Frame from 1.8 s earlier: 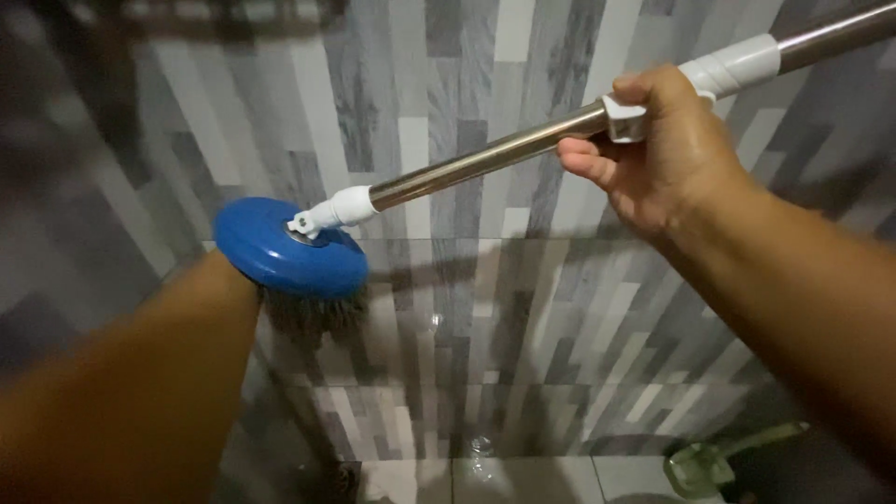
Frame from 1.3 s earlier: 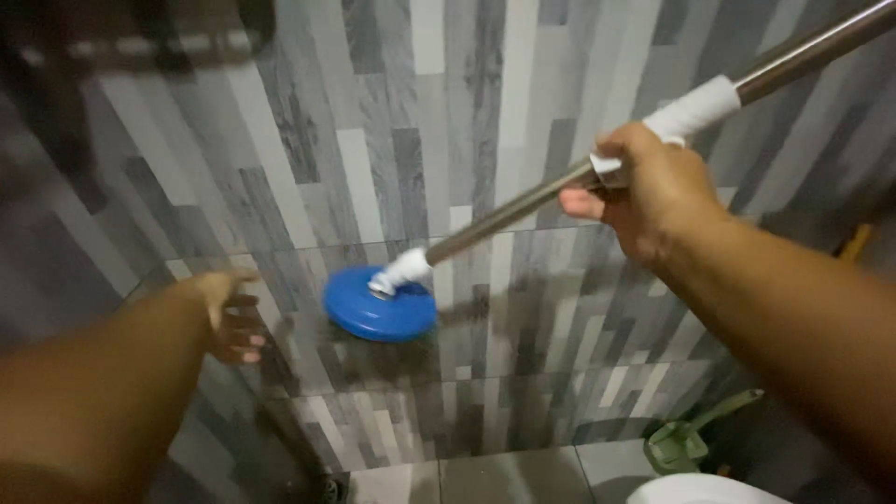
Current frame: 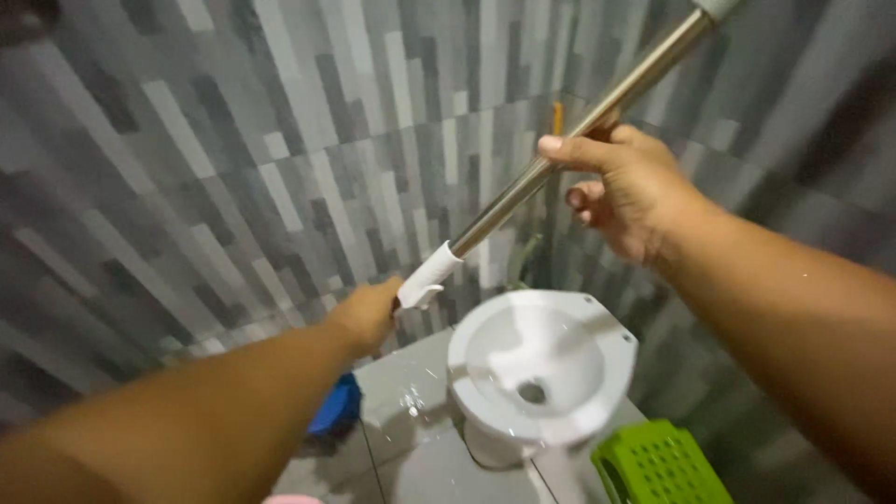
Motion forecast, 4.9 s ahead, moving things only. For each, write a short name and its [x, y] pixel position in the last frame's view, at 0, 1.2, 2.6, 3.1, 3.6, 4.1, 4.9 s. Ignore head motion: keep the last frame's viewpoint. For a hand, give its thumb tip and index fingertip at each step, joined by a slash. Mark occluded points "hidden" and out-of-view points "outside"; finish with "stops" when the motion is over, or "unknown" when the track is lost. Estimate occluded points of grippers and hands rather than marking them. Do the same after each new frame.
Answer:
spin mop with blue head and metal handle: [455, 252] [641, 442] [426, 413] [476, 375] [475, 333] [371, 349] [486, 317]
left hand: [392, 315]/[401, 303] [572, 482]/[561, 402] [432, 468]/[438, 421] [489, 417]/[480, 350] [484, 364]/[467, 329] [398, 382]/[364, 346] [508, 356]/[460, 309]
right hand: [551, 142]/[563, 141] [759, 468]/[745, 398] [495, 449]/[472, 419] [524, 390]/[483, 373] [500, 334]/[483, 328] [413, 332]/[398, 337] [523, 304]/[503, 303]

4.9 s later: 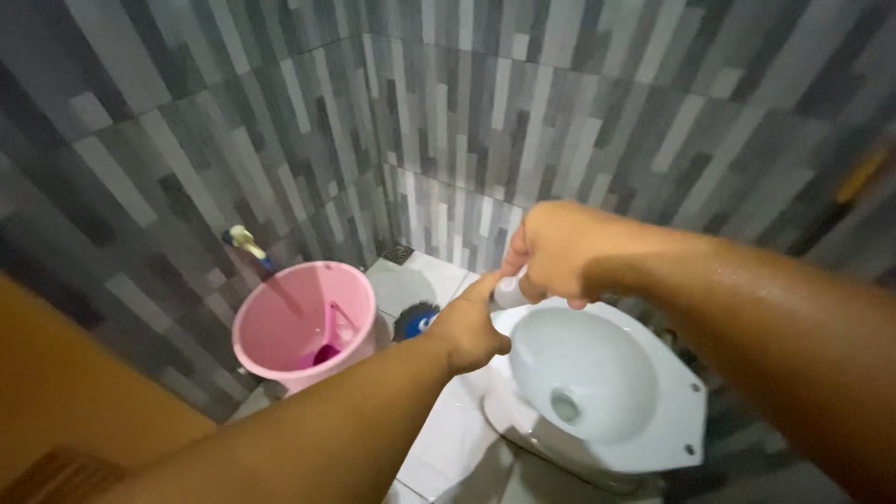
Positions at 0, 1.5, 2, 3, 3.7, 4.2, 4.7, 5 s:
spin mop with blue head and metal handle: [504, 294] outside outside outside outside outside outside outside
left hand: [507, 347]/[505, 279] outside outside outside outside outside outside outside
right hand: [524, 298]/[516, 288] outside outside outside outside outside outside outside

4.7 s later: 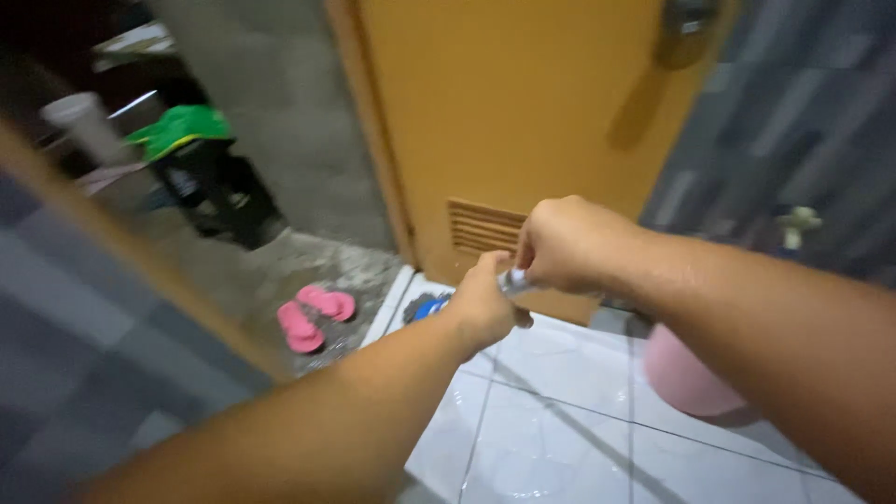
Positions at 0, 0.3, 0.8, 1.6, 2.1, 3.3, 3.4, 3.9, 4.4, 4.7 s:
spin mop with blue head and metal handle: [508, 281] [491, 282] [582, 278] [493, 279] [539, 274] [543, 264] [532, 267] [525, 281] [630, 292] [582, 308]
left hand: [527, 323]/[513, 258] [513, 328]/[501, 263] [581, 318]/[591, 269] [512, 336]/[490, 274] [546, 297]/[542, 269] [559, 289]/[546, 266] [549, 293]/[538, 253] [531, 323]/[527, 246] [625, 331]/[622, 301] [582, 336]/[586, 306]
right hand: [527, 286]/[530, 271] [536, 279]/[519, 274] [605, 280]/[598, 266] [536, 284]/[521, 272] [546, 269]/[534, 263] [547, 265]/[540, 249] [542, 271]/[534, 254] [575, 287]/[548, 273] [668, 297]/[655, 282] [616, 321]/[601, 302]

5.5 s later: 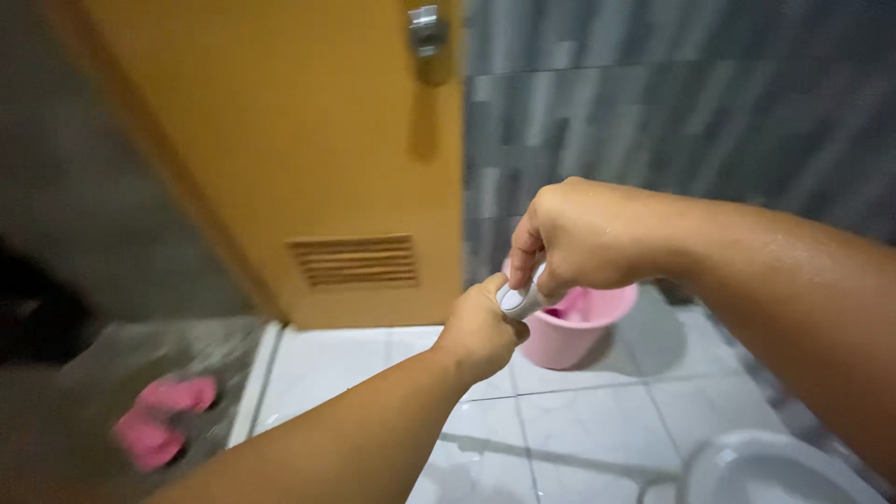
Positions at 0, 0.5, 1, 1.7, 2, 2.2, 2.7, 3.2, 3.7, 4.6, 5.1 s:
spin mop with blue head and metal handle: [514, 300] [619, 331] [443, 295] [529, 423] [618, 480] [554, 430] [440, 342] [400, 339] [433, 375] [533, 398] [593, 352]
left hand: [521, 333]/[523, 300] [619, 371]/[642, 342] [459, 327]/[474, 305] [533, 454]/[561, 414] outside/[638, 485] [549, 463]/[582, 437] [448, 369]/[488, 318] [412, 376]/[442, 341] [421, 425]/[476, 354] [502, 441]/[565, 386] [622, 398]/[652, 379]
right hand: [541, 302]/[519, 286] [611, 343]/[628, 325] [400, 308]/[426, 296] [521, 461]/[520, 424] outside/[614, 490] [532, 452]/[553, 424] [423, 330]/[437, 319] [366, 332]/[383, 328] [425, 412]/[436, 389] [540, 441]/[551, 408] [592, 359]/[595, 345]

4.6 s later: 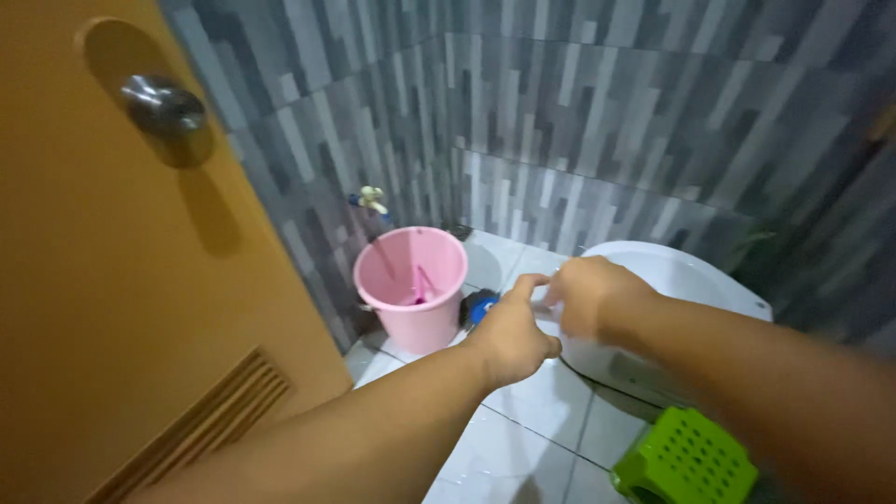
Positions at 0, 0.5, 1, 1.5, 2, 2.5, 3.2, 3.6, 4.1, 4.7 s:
spin mop with blue head and metal handle: [538, 308] [552, 239] [542, 186] [541, 164] [531, 150] [512, 159] [502, 287] [449, 378] [514, 276] [505, 300]
left hand: [551, 350]/[543, 284] [584, 251]/[578, 233] [558, 222]/[531, 185] [560, 194]/[538, 168] [591, 154]/[596, 138] [554, 179]/[572, 177] [512, 323]/[543, 303] [455, 421]/[499, 398] [489, 318]/[526, 278] [501, 371]/[557, 331]
right hand: [572, 322]/[551, 303] [578, 228]/[562, 227] [572, 180]/[558, 175] [592, 173]/[570, 172] [575, 127]/[571, 133] [538, 158]/[528, 165] [484, 275]/[479, 282] [404, 368]/[433, 356] [510, 287]/[526, 279] [498, 329]/[507, 315]

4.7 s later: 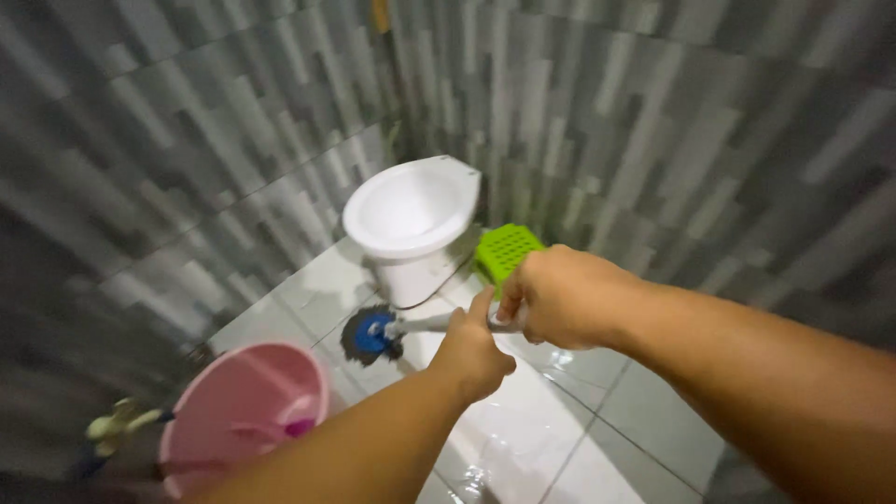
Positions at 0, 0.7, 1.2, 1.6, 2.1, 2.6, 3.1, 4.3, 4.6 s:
spin mop with blue head and metal handle: [455, 322] outside outside outside [688, 382] [587, 240] [459, 236] [644, 317] [497, 254]
left hand: [509, 366]/[485, 295] outside outside outside [667, 401]/[672, 348] [586, 267]/[585, 233] [468, 272]/[448, 221] [630, 345]/[631, 307] [496, 281]/[498, 254]
right hand: [536, 333]/[509, 320] outside outside outside [747, 435]/[748, 402] [612, 241]/[603, 222] [502, 230]/[487, 229] [724, 320]/[693, 301] [528, 249]/[515, 232]

